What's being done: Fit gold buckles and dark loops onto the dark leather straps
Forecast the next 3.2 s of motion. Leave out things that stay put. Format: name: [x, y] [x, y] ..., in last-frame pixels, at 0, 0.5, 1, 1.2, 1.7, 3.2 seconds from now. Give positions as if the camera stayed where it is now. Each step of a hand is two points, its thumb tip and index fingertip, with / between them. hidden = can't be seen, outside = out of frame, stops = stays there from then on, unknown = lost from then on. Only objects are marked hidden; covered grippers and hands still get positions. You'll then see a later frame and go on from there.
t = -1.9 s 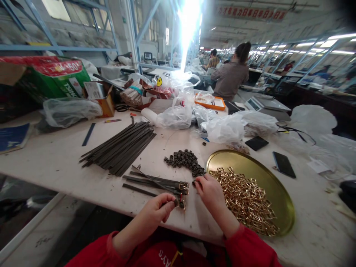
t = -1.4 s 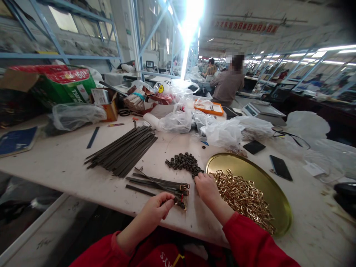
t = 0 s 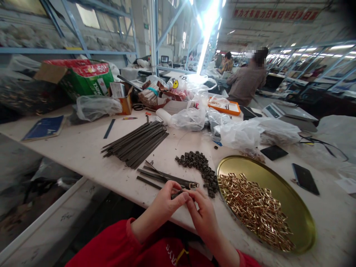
dark leather strap with gold buckle: [179, 194] [183, 207] [188, 214] [189, 215] [185, 214] [184, 214]
small dark loop: [184, 191] [183, 206] hidden hidden hidden [183, 214]
left hand: [186, 194]/[181, 191] [180, 214]/[181, 212] [181, 216]/[182, 219] [179, 218]/[182, 223] [183, 217]/[183, 214] [181, 219]/[179, 226]
right hand: [187, 197]/[181, 195] [185, 207]/[183, 198] [185, 217]/[189, 214] [186, 216]/[190, 215] [190, 208]/[192, 213] [193, 209]/[187, 209]

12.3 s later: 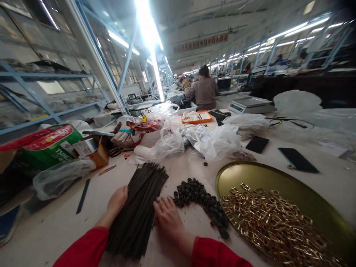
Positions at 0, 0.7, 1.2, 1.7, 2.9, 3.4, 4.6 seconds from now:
dark leather strap: hidden hidden [148, 195] outside [201, 246] [199, 254] outside
small dark loop: hidden hidden hidden hidden hidden [217, 238] [211, 265]
left hand: [127, 188]/[129, 190] [142, 193]/[139, 189] [145, 198]/[147, 192] outside [202, 253]/[207, 255] [200, 264]/[206, 265] outside
right hand: [158, 214]/[155, 202] [204, 243]/[200, 223] [208, 246]/[201, 230] [214, 245]/[206, 244] [218, 232]/[212, 230] [224, 245]/[217, 244] [213, 265]/outside

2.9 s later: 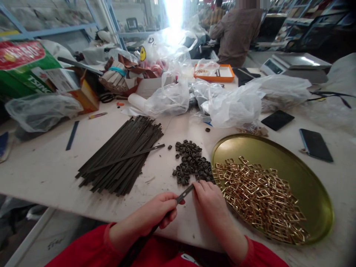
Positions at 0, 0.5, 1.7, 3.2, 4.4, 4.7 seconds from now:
dark leather strap: [179, 199] [176, 205] [174, 220] [181, 206] [183, 200] [175, 202]
gold buckle: hidden hidden hidden [217, 169] [209, 192] [187, 209]
small dark loop: hidden [196, 194] [185, 215] hidden hidden hidden
left hand: [179, 205]/[183, 206] [174, 213]/[180, 213] [170, 225]/[169, 236] [180, 215]/[181, 217] [189, 209]/[186, 214] [187, 207]/[183, 212]
right hand: [199, 190]/[194, 188] [201, 200]/[195, 197] [188, 217]/[192, 218] [223, 176]/[219, 174] [211, 190]/[209, 191] [192, 206]/[188, 204]

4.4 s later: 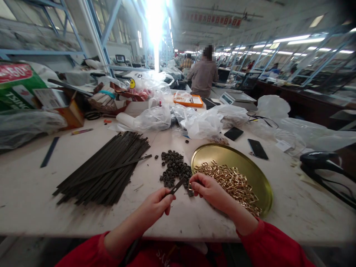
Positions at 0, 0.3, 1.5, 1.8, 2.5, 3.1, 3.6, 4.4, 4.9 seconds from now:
dark leather strap: [170, 192] [164, 195] [159, 199] [158, 199] [161, 202] [162, 204] [163, 206] [165, 212] [165, 212]
gold buckle: [191, 186] [174, 198] [169, 203] [168, 202] [170, 202] [171, 206] [171, 208] stops
left hand: [175, 197]/[173, 204] [174, 197]/[171, 203] [166, 203]/[162, 208] [166, 203]/[161, 210] [169, 204]/[167, 212] [171, 205]/[167, 213] [170, 210]/[168, 216] [169, 214]/[170, 221] [169, 214]/[164, 227]
right hand: [192, 184]/[191, 186] [178, 192]/[175, 195] [173, 201]/[168, 197] [173, 203]/[172, 196] [171, 202]/[170, 198] [172, 204]/[175, 199] [170, 208]/[170, 205] [172, 209]/[172, 208] [173, 213]/[171, 208]

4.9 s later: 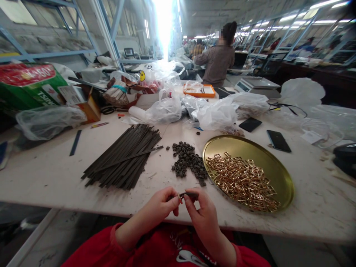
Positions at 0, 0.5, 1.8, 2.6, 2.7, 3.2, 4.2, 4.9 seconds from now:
dark leather strap: [177, 197] [175, 201] [180, 201] [172, 194] [170, 190] [172, 186] [174, 183] [175, 185]
gold buckle: [182, 196] [181, 203] [186, 203] [178, 197] [177, 191] [177, 186] [180, 181] [179, 182]
left hand: [182, 198]/[177, 209] [179, 202]/[175, 209] [178, 202]/[182, 186] [178, 199]/[180, 199] [176, 194]/[176, 194] [176, 188]/[175, 190] [178, 184]/[177, 187] [178, 186]/[177, 189]
right hand: [185, 198]/[184, 194] [184, 205]/[183, 205] [187, 200]/[185, 193] [180, 188]/[178, 183] [185, 179]/[182, 177] [186, 170]/[182, 171] [184, 182]/[187, 178] [184, 180]/[180, 178]

